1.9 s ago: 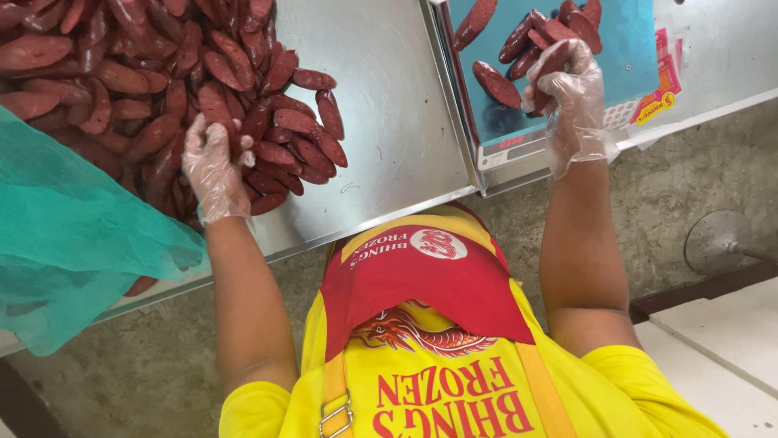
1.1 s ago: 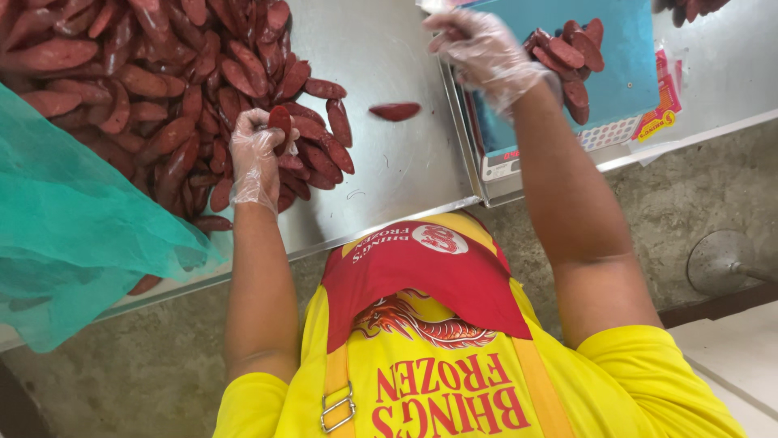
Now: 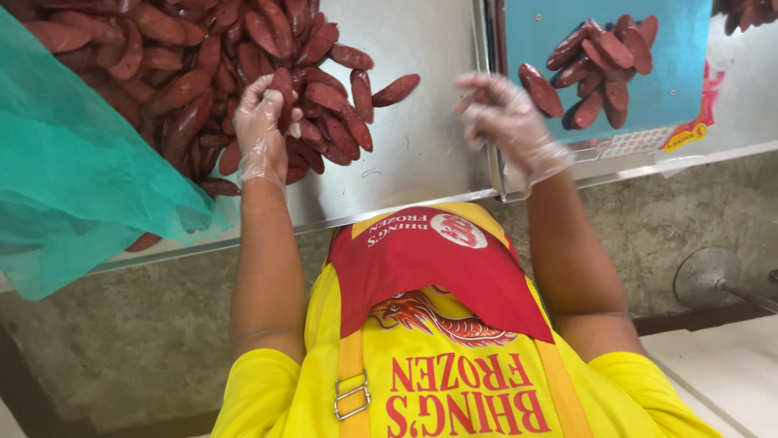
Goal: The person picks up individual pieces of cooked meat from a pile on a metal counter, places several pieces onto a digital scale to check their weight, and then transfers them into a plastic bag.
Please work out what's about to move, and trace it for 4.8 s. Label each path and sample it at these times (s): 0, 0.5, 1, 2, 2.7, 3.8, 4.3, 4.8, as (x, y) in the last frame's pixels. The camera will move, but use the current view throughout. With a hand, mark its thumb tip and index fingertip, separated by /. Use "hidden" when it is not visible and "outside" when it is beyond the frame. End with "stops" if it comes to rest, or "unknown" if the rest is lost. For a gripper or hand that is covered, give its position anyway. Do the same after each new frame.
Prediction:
oval red meat slice: (282, 95) (259, 113) (297, 99) (318, 108) (412, 56) (465, 4) stops
oval red meat slice: hidden hidden hidden (611, 23) (626, 18) hidden (401, 133) (394, 137)
left hand: (276, 93)/(273, 77) (257, 112)/(256, 103) (292, 97)/(291, 84) (304, 121)/(309, 103) (397, 75)/(400, 48) (390, 114)/(403, 103) (402, 130)/(405, 131) (400, 138)/(401, 143)
right hand: (470, 112)/(463, 85) (409, 135)/(401, 95) (434, 140)/(419, 132) (589, 71)/(606, 50) (619, 42)/(628, 29) (387, 146)/(387, 90) (415, 148)/(412, 116) (410, 156)/(403, 140)

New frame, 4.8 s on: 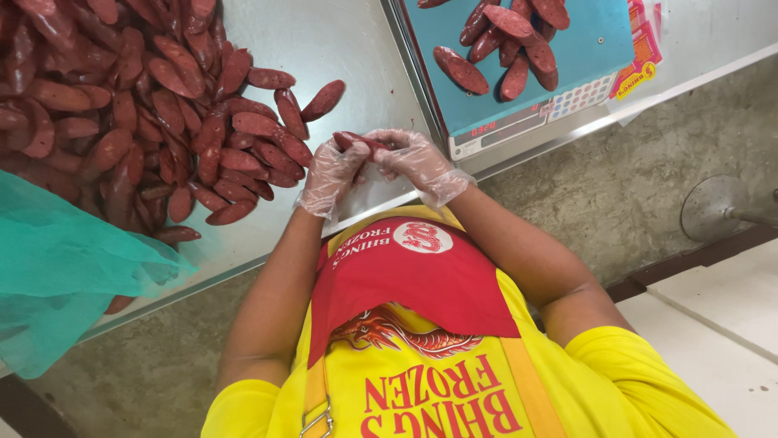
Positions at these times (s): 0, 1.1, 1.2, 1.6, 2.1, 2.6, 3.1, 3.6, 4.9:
oval red meat slice: (359, 142) (257, 147) (254, 146) (254, 175) stops
oval red meat slice: hidden (493, 13) (493, 13) (493, 13) (493, 13) (464, 5) (503, 49) (477, 107) (486, 189)
oval red meat slice: hidden hidden hidden hidden hidden (153, 134) (140, 154) hidden hidden
left hand: (366, 142)/(369, 146) (282, 158)/(238, 122) (271, 162)/(223, 124) (245, 163)/(261, 152) (184, 124)/(166, 115) (176, 142)/(153, 127) (127, 149)/(139, 159) (179, 142)/(177, 121) (368, 70)/(359, 59)
right hand: (377, 159)/(369, 143) (279, 113)/(266, 96) (304, 113)/(296, 101) (368, 160)/(360, 152) (513, 3)/outside (460, 13)/outside (510, 20)/(505, 18) (478, 86)/(473, 91) (493, 173)/(482, 172)

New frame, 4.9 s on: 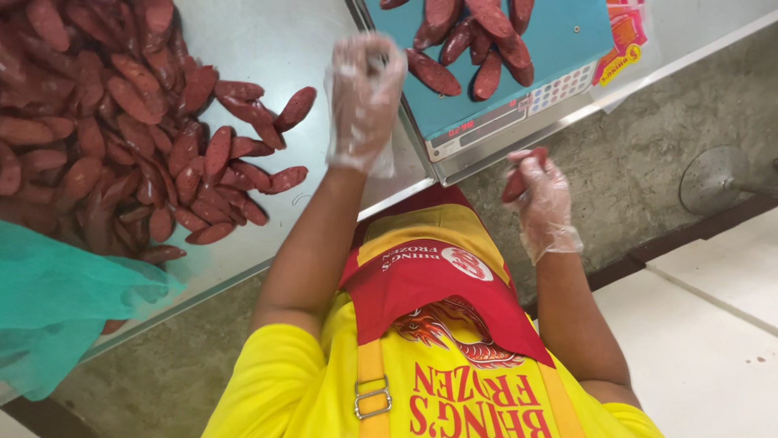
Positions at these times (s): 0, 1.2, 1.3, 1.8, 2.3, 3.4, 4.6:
bunch of red meat slices: (477, 43) (454, 47) (450, 41) (437, 39) (440, 43) (386, 64) outside
left hand: (405, 59)/(394, 48) (423, 65)/outside (434, 52)/outside (422, 7)/outside outside (346, 70)/(351, 65) outside
right hand: (528, 159)/(515, 158) (456, 113)/(526, 47) (446, 107)/(511, 41) (456, 51)/(461, 5) (466, 22)/(472, 13) (388, 37)/(390, 23) outside

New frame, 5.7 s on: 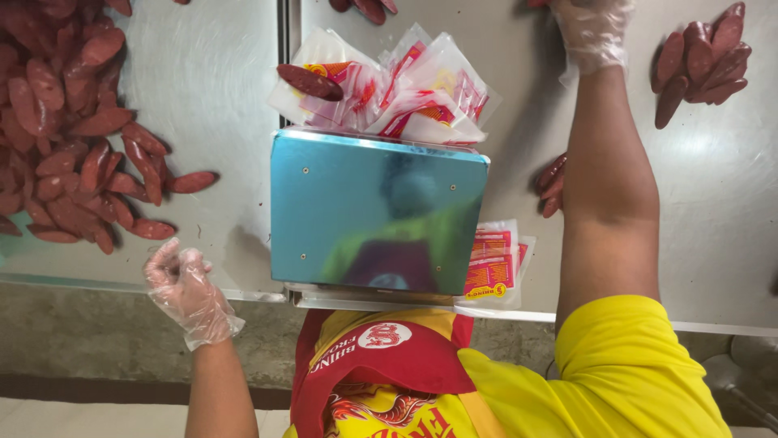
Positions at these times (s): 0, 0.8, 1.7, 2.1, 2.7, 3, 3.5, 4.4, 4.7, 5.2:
oval red meat slice: (192, 181) (192, 181) (223, 170) (214, 214) (231, 254) (239, 274) hidden hidden hidden hidden
oval red meat slice: (152, 227) (152, 227) (152, 227) (152, 227) (164, 309) (187, 312) hidden hidden hidden hidden
handful of red meat slices: hidden hidden (242, 169) (211, 176) (238, 187) (223, 176) (424, 188) (421, 214) stops
left hand: (192, 255)/(171, 246) (186, 222)/(162, 203) (181, 211)/(181, 198) (127, 236)/(132, 217) (168, 228)/(170, 220) (179, 240)/(174, 216) (364, 277)/(369, 238) (141, 236)/(139, 237) (142, 244)/(138, 246) (39, 272)/(31, 273)

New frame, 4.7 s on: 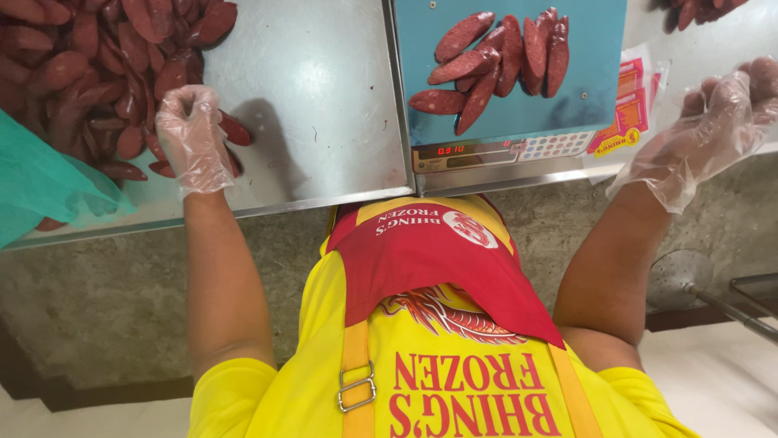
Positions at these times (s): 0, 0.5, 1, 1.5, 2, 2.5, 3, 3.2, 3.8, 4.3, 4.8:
oval red meat slice: (463, 36) (463, 36) (463, 36) (463, 36) (463, 36) (453, 39) outside outside (660, 65) hidden hidden
oval red meat slice: hidden hidden hidden hidden (159, 106) (214, 123) (237, 113) (340, 79) (425, 39) stops
left hand: (207, 94)/(203, 98) (88, 161)/(78, 163) (102, 191)/(103, 191) (180, 130)/(152, 120) (161, 106)/(168, 114) (211, 135)/(206, 123) (231, 131)/(227, 109) (317, 103)/(318, 68) (293, 124)/(266, 88) (265, 104)/(257, 85) (219, 109)/(209, 79)
right hand: (732, 91)/(765, 68) (663, 54)/(679, 44) (557, 2)/outside (529, 11)/(528, 10) (574, 60)/(577, 57) (434, 39)/(414, 15) (426, 17)/outside outside (631, 59)/(626, 44) (443, 67)/outside (586, 89)/(615, 51)

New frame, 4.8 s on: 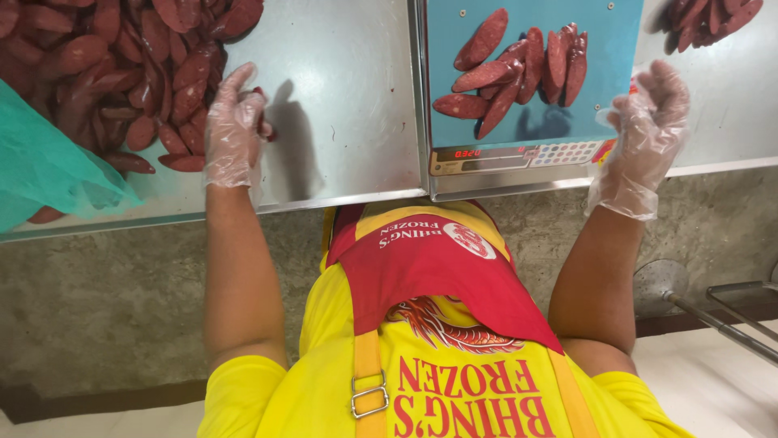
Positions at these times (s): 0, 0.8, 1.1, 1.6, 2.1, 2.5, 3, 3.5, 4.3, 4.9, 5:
oval red meat slice: (258, 116) (332, 140) (334, 148) (275, 176) (234, 188) stops
oval red meat slice: (234, 119) (234, 119) (234, 119) (234, 119) (263, 92) (460, 74) stops
oval red meat slice: (576, 69) (576, 69) (576, 69) (569, 58) (625, 83) (645, 141) (469, 122) (232, 136) (263, 136) (230, 150) (184, 156)
left hand: (260, 104)/(250, 73) (326, 146)/(323, 131) (325, 163)/(321, 142) (254, 170)/(260, 164) (248, 104)/(237, 83) (387, 99)/(386, 41) (419, 110)/(434, 83) (220, 121)/(220, 119) (238, 120)/(250, 119) (216, 141)/(219, 143) (168, 146)/(177, 146)
right hand: (626, 101)/(656, 67) (554, 109)/(584, 53) (553, 99)/(551, 65) (588, 78)/(585, 67) (653, 84)/(658, 78) (665, 142)/(681, 137) (505, 130)/(508, 104) (612, 88)/(619, 79) (594, 90)/(610, 73) (451, 143)/(450, 112) (441, 138)/(440, 106)

